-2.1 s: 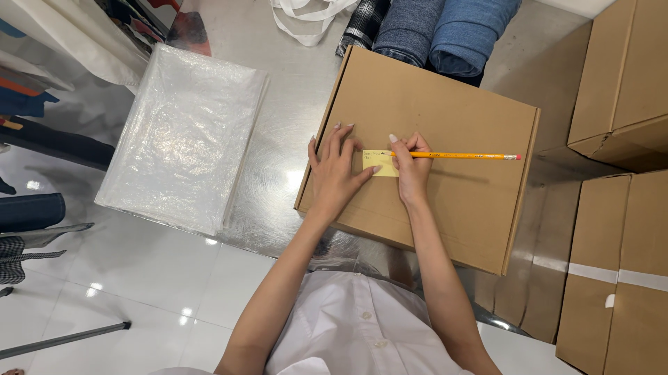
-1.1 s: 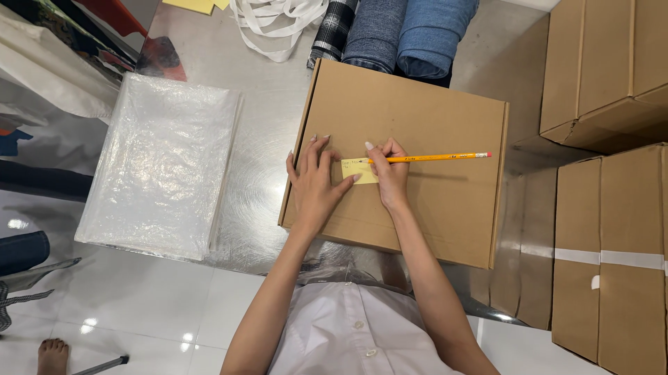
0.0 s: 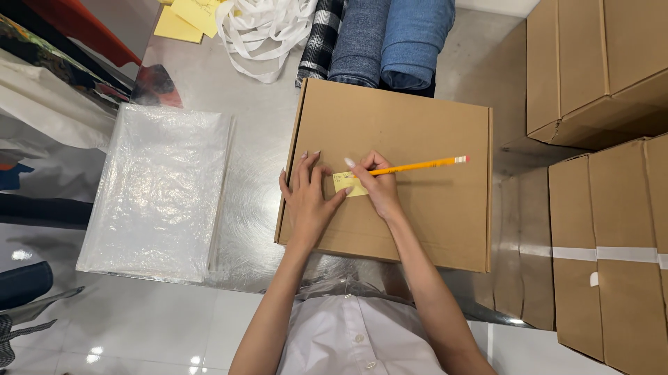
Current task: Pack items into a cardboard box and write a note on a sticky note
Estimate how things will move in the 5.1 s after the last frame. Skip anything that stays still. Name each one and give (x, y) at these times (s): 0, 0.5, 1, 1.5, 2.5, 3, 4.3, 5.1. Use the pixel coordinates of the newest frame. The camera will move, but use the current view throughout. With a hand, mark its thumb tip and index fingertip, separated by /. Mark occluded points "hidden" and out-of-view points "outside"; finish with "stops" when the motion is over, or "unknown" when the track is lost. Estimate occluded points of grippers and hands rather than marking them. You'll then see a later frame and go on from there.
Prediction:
yellow-orange pencil with pink eraser: (409, 167) (399, 178) (402, 172) (397, 174) (398, 172) (398, 174) (411, 169) (410, 171)
right hand: (351, 164)/(364, 170) (345, 161)/(356, 173) (355, 171)/(362, 182) (350, 169)/(358, 182) (355, 169)/(362, 181) (358, 169)/(365, 181) (366, 166)/(373, 178) (367, 165)/(374, 179)

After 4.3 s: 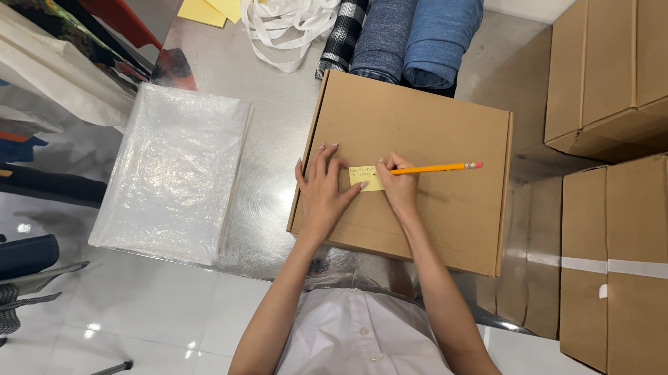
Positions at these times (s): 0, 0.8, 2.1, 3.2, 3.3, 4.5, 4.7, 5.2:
yellow-orange pencil with pink eraser: (428, 169) (427, 171) (431, 171) (435, 170) (435, 171) (441, 168) (440, 168) (445, 173)
right hand: (382, 162)/(389, 175) (384, 161)/(390, 175) (387, 161)/(393, 174) (391, 165)/(397, 176) (393, 165)/(399, 175) (396, 164)/(403, 175) (395, 166)/(402, 176) (401, 162)/(407, 176)

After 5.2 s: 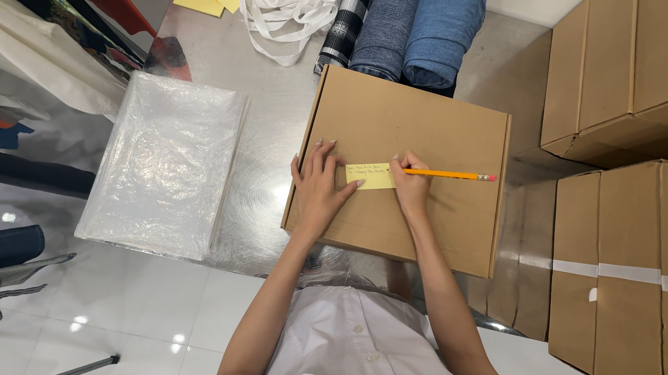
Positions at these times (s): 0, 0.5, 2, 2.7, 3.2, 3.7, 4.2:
yellow-orange pencil with pink eraser: (441, 173) (441, 173) (447, 173) (453, 174) (450, 201) (417, 192) (386, 182)
yellow sticky note with handwriting: (375, 176) (375, 176) (375, 176) (375, 176) (375, 176) (377, 175) (304, 164)
left hand: (361, 184)/(343, 167) (362, 184)/(344, 167) (362, 184)/(342, 167) (360, 183)/(342, 167) (362, 186)/(344, 177) (364, 183)/(350, 180) (295, 176)/(285, 182)
right hand: (398, 161)/(404, 175) (397, 164)/(403, 175) (403, 164)/(408, 175) (408, 163)/(413, 174) (419, 143)/(424, 158) (417, 142)/(420, 142) (388, 148)/(397, 129)

